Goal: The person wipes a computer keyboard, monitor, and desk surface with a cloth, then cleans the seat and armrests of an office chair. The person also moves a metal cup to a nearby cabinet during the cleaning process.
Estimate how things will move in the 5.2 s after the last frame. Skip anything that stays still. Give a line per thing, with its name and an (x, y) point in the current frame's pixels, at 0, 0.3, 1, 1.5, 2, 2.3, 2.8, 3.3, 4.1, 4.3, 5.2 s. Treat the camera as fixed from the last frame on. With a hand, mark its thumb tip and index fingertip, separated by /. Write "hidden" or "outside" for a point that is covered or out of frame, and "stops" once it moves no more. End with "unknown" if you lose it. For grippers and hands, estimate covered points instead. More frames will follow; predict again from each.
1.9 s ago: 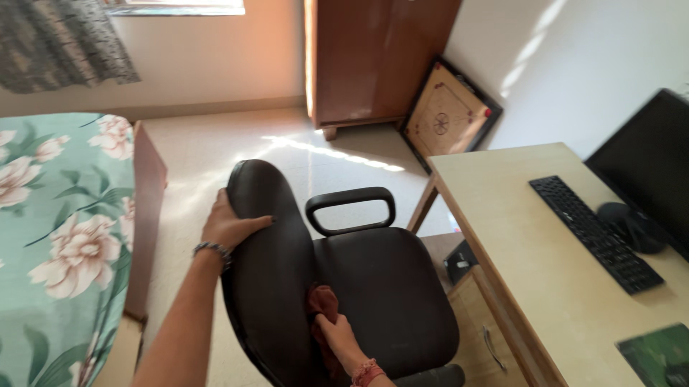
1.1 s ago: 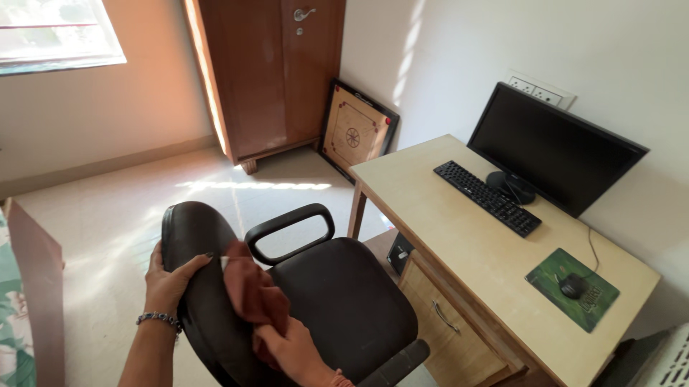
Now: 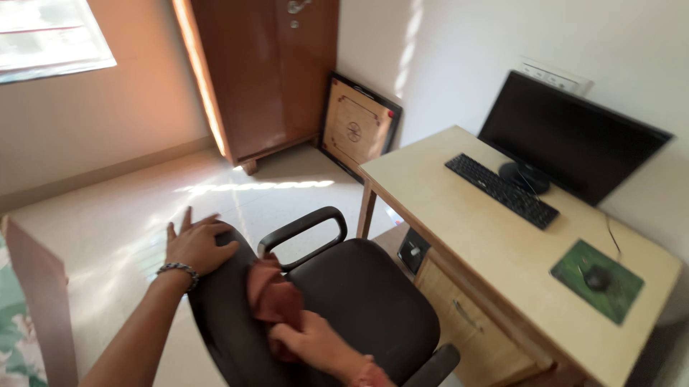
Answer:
reddish-brown cloth: (274, 299) (324, 344) (283, 366) (297, 367) (322, 355) (323, 355) (313, 362) (280, 351) (268, 333) (319, 307) (287, 303)
black office chair: (318, 306) (305, 318) (281, 323) (283, 321) (285, 312) (285, 310) (289, 312) (298, 301) (287, 294) (283, 304) (306, 298)
left hand: (234, 248)/(227, 229) (233, 237)/(235, 231) (223, 220)/(221, 211) (216, 227)/(215, 222) (217, 229)/(216, 226) (216, 230)/(216, 227) (218, 229)/(218, 226) (212, 212)/(211, 210) (209, 227)/(188, 216) (217, 241)/(190, 227) (216, 240)/(179, 229)
right hand: (279, 329)/(278, 336) (318, 349)/(314, 357) (249, 386)/(301, 367) outside/(316, 361) (297, 377)/(337, 346) (298, 380)/(338, 348) outside/(339, 356) (254, 386)/(291, 353) (251, 360)/(287, 338) (306, 315)/(298, 324) (282, 306)/(273, 312)

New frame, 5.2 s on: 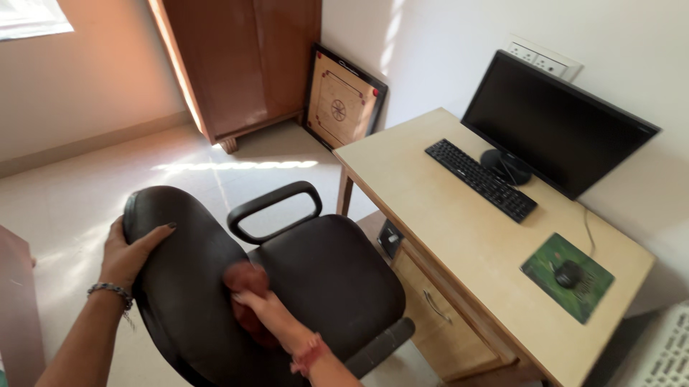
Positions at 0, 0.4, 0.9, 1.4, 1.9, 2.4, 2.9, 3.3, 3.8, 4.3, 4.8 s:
reddish-brown cloth: (249, 292) (215, 227) (252, 266) (359, 213) (448, 201) (475, 229) (458, 188) (454, 199) (466, 206) (484, 230) (454, 206)
black office chair: (269, 288) (269, 273) (268, 264) (232, 308) stops
left hand: (169, 230)/(133, 217) (178, 216)/(127, 220) (181, 217)/(128, 209) (278, 209)/(252, 185) (372, 208)/(353, 195) (407, 209)/(395, 192) (417, 183)/(405, 170) (416, 184)/(408, 171) (413, 199)/(406, 183) stops
right hand: (243, 296)/(236, 301) (202, 230)/(198, 236) (243, 258)/(242, 269) (362, 201)/(350, 208) (453, 195)/(445, 199) (447, 240)/(464, 230) (431, 195)/(447, 183) (445, 221)/(453, 205) (443, 216)/(464, 207) (474, 244)/(489, 234) (438, 226)/(450, 213)

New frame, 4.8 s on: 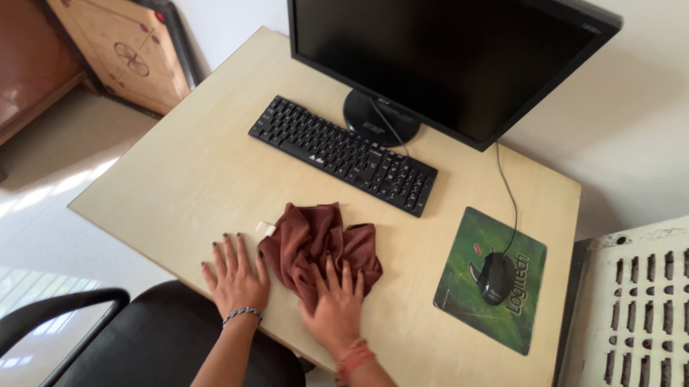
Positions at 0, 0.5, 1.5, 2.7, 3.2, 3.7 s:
reddish-brown cloth: (319, 250) (378, 263) (332, 267) (351, 242) (406, 204) (424, 209)
left hand: (259, 257)/(237, 235) (245, 262)/(216, 246) (233, 259)/(199, 254) (250, 249)/(236, 222) (296, 220)/(284, 187) (320, 178)/(273, 139)
right hand: (301, 301)/(316, 267) (340, 287)/(372, 261) (329, 303)/(337, 272) (359, 267)/(374, 257) (374, 208)/(392, 191) (408, 209)/(432, 198)

